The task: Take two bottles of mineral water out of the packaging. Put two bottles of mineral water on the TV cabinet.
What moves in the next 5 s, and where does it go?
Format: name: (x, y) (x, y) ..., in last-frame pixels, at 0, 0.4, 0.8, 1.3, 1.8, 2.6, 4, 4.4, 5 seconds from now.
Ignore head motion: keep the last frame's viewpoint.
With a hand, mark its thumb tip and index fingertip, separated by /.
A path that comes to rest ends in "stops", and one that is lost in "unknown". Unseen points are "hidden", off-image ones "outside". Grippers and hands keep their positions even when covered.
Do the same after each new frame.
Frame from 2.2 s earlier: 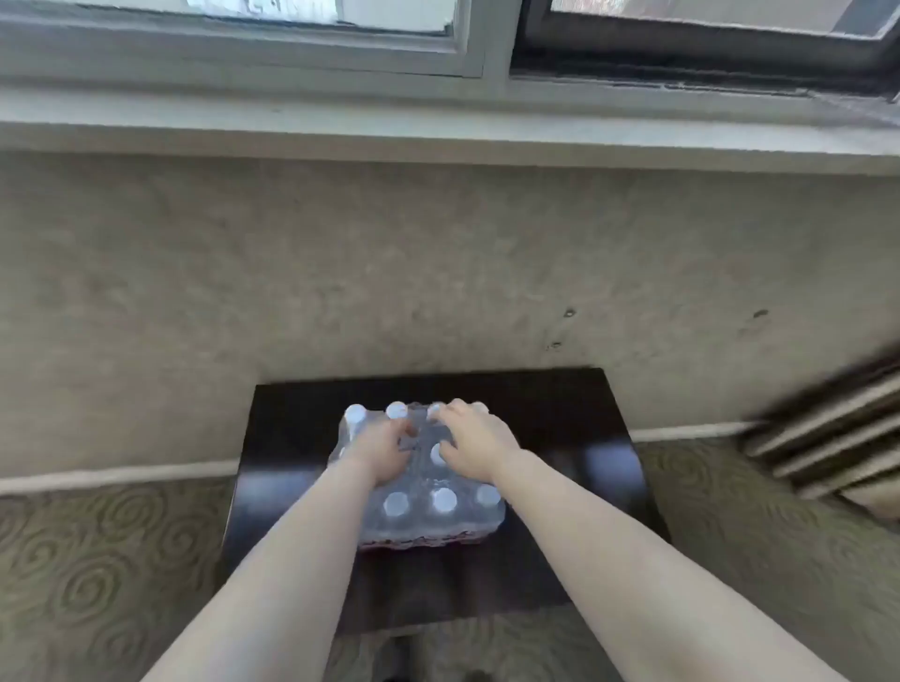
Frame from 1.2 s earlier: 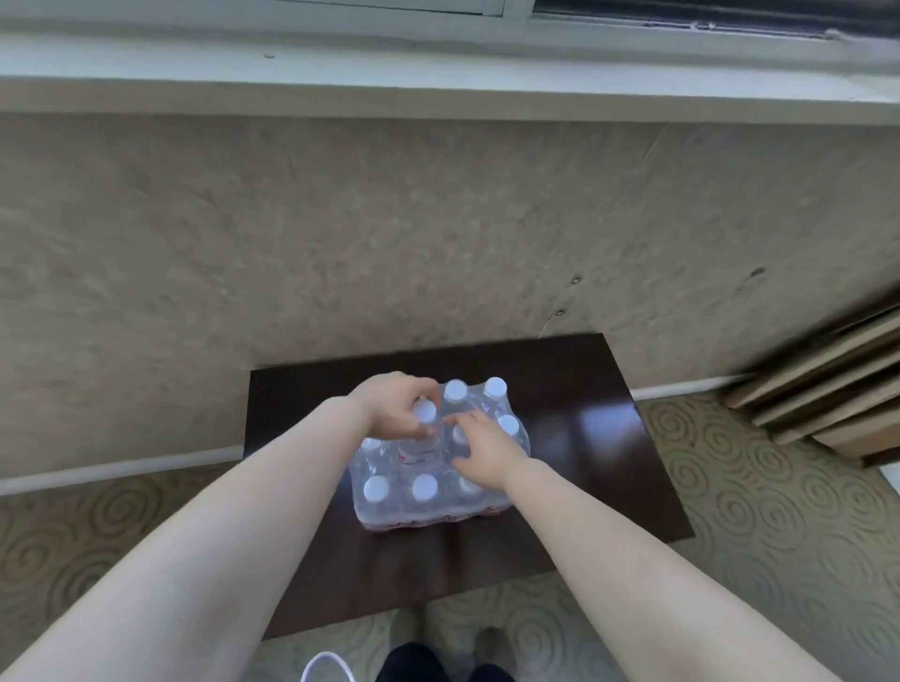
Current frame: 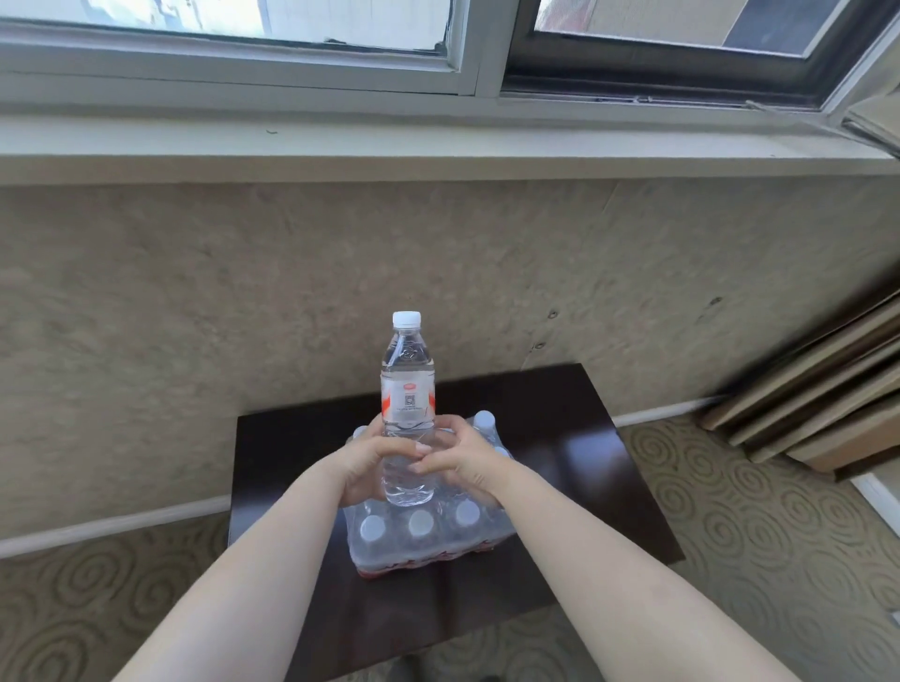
clear water bottle with white cap: (408, 411) (398, 421) (392, 417) (392, 421) (398, 455) outside hidden hidden hidden
clear water bottle with white cap: hidden (451, 478) (453, 478) (443, 419) (458, 434) (240, 620) hidden hidden hidden
left hand: (430, 459)/(431, 417) (413, 468)/(420, 426) (410, 465)/(417, 426) (410, 470)/(416, 426) (423, 507)/(427, 456) outside/(204, 641) unknown
right hand: (415, 479)/(421, 429) (465, 477)/(455, 458) (457, 470)/(452, 450) (442, 362)/(450, 362) (450, 335)/(438, 360) (95, 546)/(130, 565) unknown

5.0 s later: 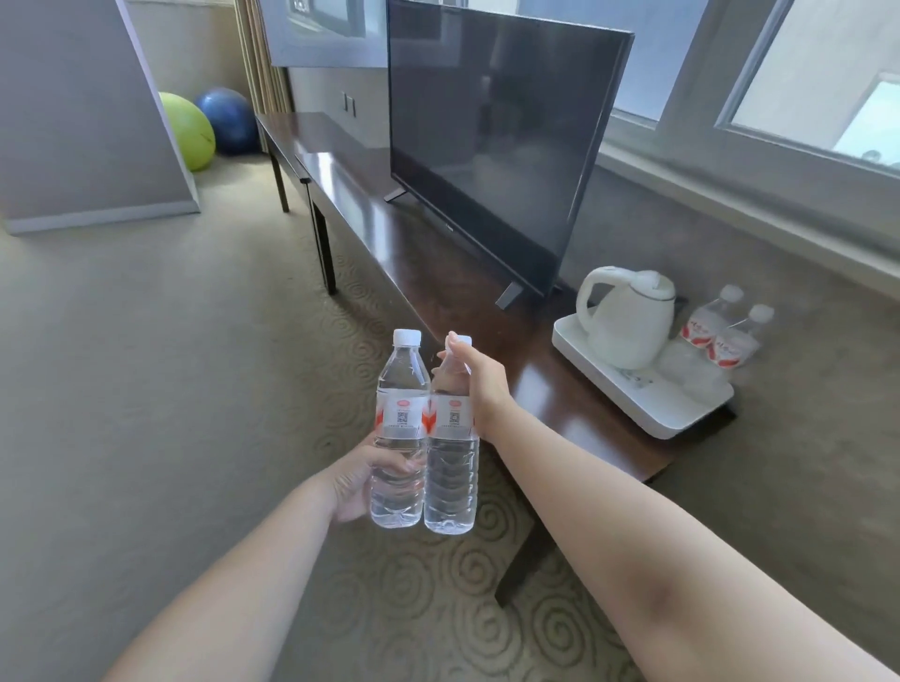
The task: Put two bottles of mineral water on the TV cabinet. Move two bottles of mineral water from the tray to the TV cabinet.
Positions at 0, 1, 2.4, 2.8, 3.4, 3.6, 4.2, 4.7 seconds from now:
clear water bottle with white cap: (401, 429) (455, 264) (475, 249) (476, 251) (475, 254) stops
clear water bottle with white cap: (451, 437) (482, 289) (483, 239) (483, 246) (483, 251) (484, 250) (491, 255) (491, 255)
left hand: (417, 477)/(430, 440) (454, 289)/(471, 281) (456, 268)/(481, 265) (458, 272)/(483, 263) (459, 274)/(482, 265) (457, 279)/(476, 265) (491, 317)/(495, 318) (610, 337)/(621, 341)
right hand: (447, 340)/(438, 366) (497, 228)/(489, 241) (485, 218)/(494, 219) (482, 239)/(490, 225) (483, 236)/(498, 232) (483, 234)/(502, 234) (523, 295)/(536, 295) (631, 366)/(646, 367)

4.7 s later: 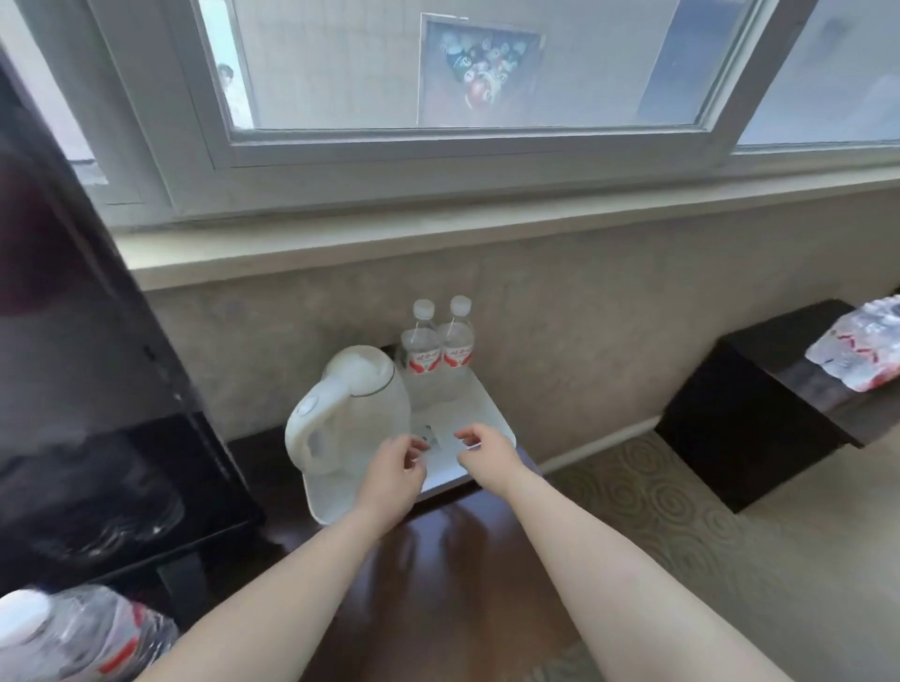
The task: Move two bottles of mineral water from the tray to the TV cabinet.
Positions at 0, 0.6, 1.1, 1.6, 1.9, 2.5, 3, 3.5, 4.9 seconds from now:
clear water bottle with white cap: (422, 352) (420, 348) (435, 369) (425, 447) (374, 556) outside outside outside outside
clear water bottle with white cap: (456, 347) (454, 342) (469, 363) (478, 433) (435, 556) outside outside outside outside
left hand: (417, 465)/(426, 453) (424, 341)/(394, 315) (446, 361)/(434, 349) (447, 406)/(430, 392) (393, 517)/(375, 489) outside outside outside outside
right hand: (462, 459)/(455, 438) (450, 337)/(457, 313) (471, 364)/(468, 341) (467, 395)/(470, 375) (422, 505)/(432, 476) outside outside outside outside/(100, 586)

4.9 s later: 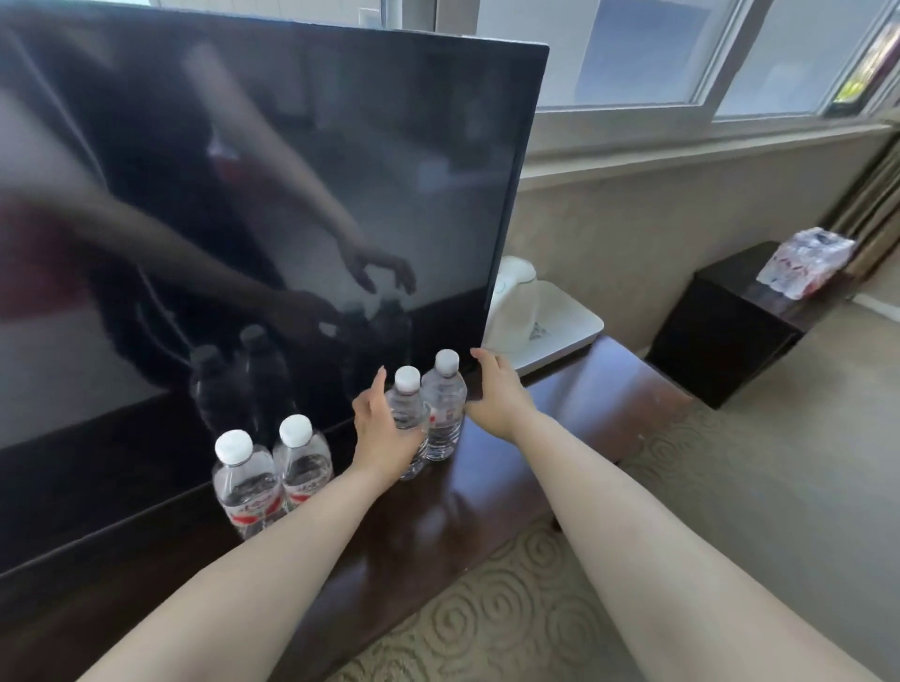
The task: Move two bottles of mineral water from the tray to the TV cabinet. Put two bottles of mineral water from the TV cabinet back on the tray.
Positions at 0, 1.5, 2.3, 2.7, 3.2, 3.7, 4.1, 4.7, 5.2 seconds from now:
clear water bottle with white cap: (408, 422) (594, 300) (543, 270) (537, 262) stops
clear water bottle with white cap: (443, 406) (650, 287) (572, 251) (562, 252) stops
left hand: (437, 420)/(382, 369) (619, 301)/(608, 273) (567, 271)/(552, 260) (551, 264)/(551, 252) (550, 251)/(533, 232) (548, 240)/(536, 234) (548, 240)/(532, 234) (539, 233)/(522, 230) (542, 233)/(524, 225)
right hand: (464, 402)/(475, 351) (653, 287)/(646, 260) (579, 257)/(567, 235) (563, 251)/(559, 235) (564, 249)/(558, 242) (558, 234)/(555, 234) (565, 237)/(552, 230) stops

